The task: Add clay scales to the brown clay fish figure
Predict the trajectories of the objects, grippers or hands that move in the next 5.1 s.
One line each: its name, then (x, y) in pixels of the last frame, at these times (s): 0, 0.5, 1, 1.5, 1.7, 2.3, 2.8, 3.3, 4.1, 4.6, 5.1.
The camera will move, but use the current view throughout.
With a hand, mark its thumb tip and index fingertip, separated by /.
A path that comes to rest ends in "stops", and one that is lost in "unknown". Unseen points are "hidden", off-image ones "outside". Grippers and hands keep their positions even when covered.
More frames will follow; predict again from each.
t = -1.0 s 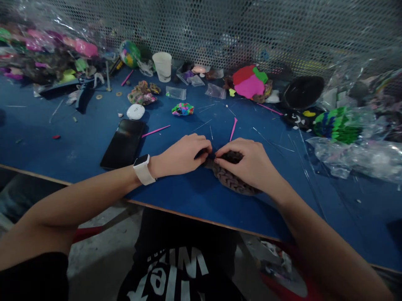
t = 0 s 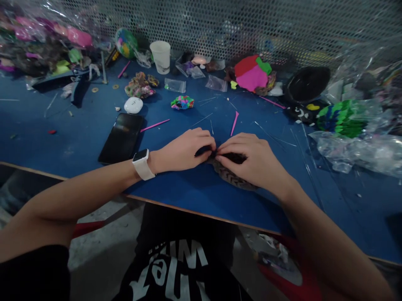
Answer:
left hand: (210, 150)/(213, 154) (211, 157)/(217, 159) (210, 159)/(219, 163) (201, 138)/(207, 137) (198, 137)/(204, 134) (229, 140)/(223, 138) (233, 144)/(220, 145) (205, 137)/(206, 138) (201, 141)/(200, 143) (202, 141)/(201, 142) (207, 142)/(209, 139)
right hand: (218, 156)/(216, 161) (233, 147)/(229, 150) (235, 143)/(229, 149) (240, 140)/(238, 145) (236, 142)/(235, 146) (225, 142)/(220, 140) (233, 140)/(225, 141) (244, 133)/(237, 134) (226, 143)/(232, 152) (228, 142)/(225, 147) (228, 145)/(226, 143)

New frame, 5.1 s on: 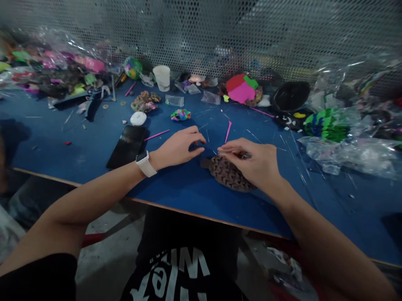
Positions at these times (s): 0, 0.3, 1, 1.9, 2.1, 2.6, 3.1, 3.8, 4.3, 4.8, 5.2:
left hand: (204, 149)/(206, 145) (226, 164)/(220, 159) (219, 159)/(220, 158) (224, 163)/(215, 157) (223, 163)/(217, 158) (222, 159)/(215, 161) (225, 160)/(215, 162) (221, 159)/(220, 154) (219, 159)/(220, 155) (219, 156)/(218, 153) (224, 161)/(217, 156)
right hand: (222, 150)/(220, 149) (220, 154)/(212, 156) (220, 155)/(221, 156) (220, 153)/(216, 157) (219, 155)/(217, 157) (219, 153)/(216, 155) stops

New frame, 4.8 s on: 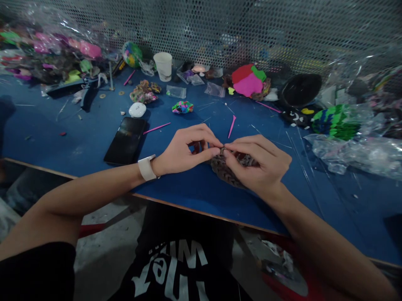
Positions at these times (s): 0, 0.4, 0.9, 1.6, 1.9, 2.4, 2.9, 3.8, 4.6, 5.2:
small brown clay scale: (222, 150) (223, 149) (222, 151) (220, 153) (216, 155) hidden hidden hidden hidden hidden
left hand: (223, 153)/(221, 149) (227, 157)/(220, 152) (226, 158)/(219, 154) (214, 143)/(211, 148) (208, 151)/(211, 151) (207, 165)/(207, 172) (208, 165)/(205, 169) (209, 165)/(204, 168) (207, 160)/(207, 164) (204, 154)/(204, 156)
right hand: (227, 147)/(222, 148) (224, 150)/(221, 149) (226, 150)/(220, 152) (223, 154)/(219, 155) (219, 156)/(216, 157) (218, 156)/(213, 158) (217, 156)/(212, 159) (221, 160)/(214, 164) (222, 161)/(215, 165) (228, 154)/(221, 155)

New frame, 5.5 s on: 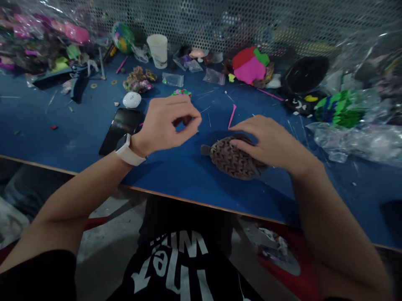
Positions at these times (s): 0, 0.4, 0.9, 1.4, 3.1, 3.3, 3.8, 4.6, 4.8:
brown clay fish figure: (235, 158) (244, 159) (244, 128) (235, 152) stops
white earbud: hidden hidden hidden hidden (148, 155) (144, 145) stops
left hand: (201, 117)/(198, 127) (230, 152)/(222, 142) (237, 121)/(216, 131) (191, 125)/(193, 123) (144, 163)/(152, 150) (144, 148)/(152, 140) (215, 131)/(224, 123) (231, 134)/(228, 134) (231, 136)/(236, 128)
right hand: (231, 142)/(223, 133) (235, 149)/(233, 133) (248, 122)/(245, 118) (238, 137)/(248, 145) (226, 133)/(226, 133) (224, 132)/(224, 133) (229, 127)/(231, 122) (229, 132)/(232, 120) (229, 132)/(235, 119)

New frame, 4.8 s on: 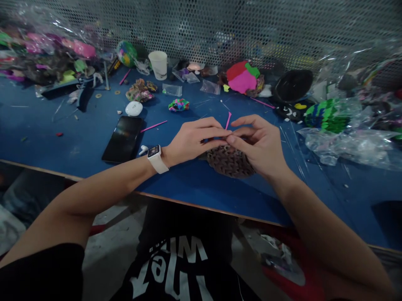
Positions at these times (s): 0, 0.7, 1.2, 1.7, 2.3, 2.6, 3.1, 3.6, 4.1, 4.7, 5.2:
left hand: (226, 143)/(231, 135) (222, 142)/(223, 142) (223, 142)/(222, 142) (224, 140)/(226, 140) (225, 140)/(228, 135) (223, 140)/(230, 139) (171, 117)/(173, 120) (181, 101)/(176, 103) (177, 95)/(175, 99) (222, 144)/(225, 142) (228, 144)/(229, 140)
right hand: (223, 139)/(230, 127) (218, 144)/(226, 131) (218, 143)/(226, 132) (221, 141)/(227, 132) (225, 137)/(232, 132) (224, 139)/(231, 132) (234, 125)/(242, 125) (228, 133)/(234, 132) (227, 131)/(229, 129) (222, 149)/(234, 130) (227, 148)/(241, 131)

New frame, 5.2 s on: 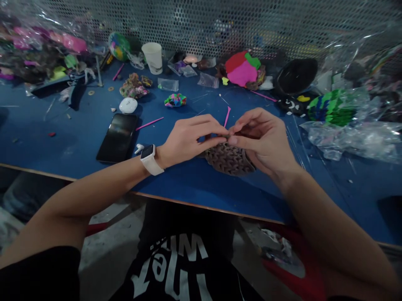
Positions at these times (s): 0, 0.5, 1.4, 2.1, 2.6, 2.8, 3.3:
left hand: (226, 141)/(228, 137) (227, 143)/(230, 137) (229, 144)/(227, 137) (225, 136)/(229, 129) (223, 135)/(227, 129) stops
right hand: (225, 145)/(240, 126) (226, 141)/(239, 126) (224, 135)/(236, 126) (226, 136)/(234, 126) (224, 136)/(229, 134) (221, 143)/(231, 133) (223, 136)/(224, 133)

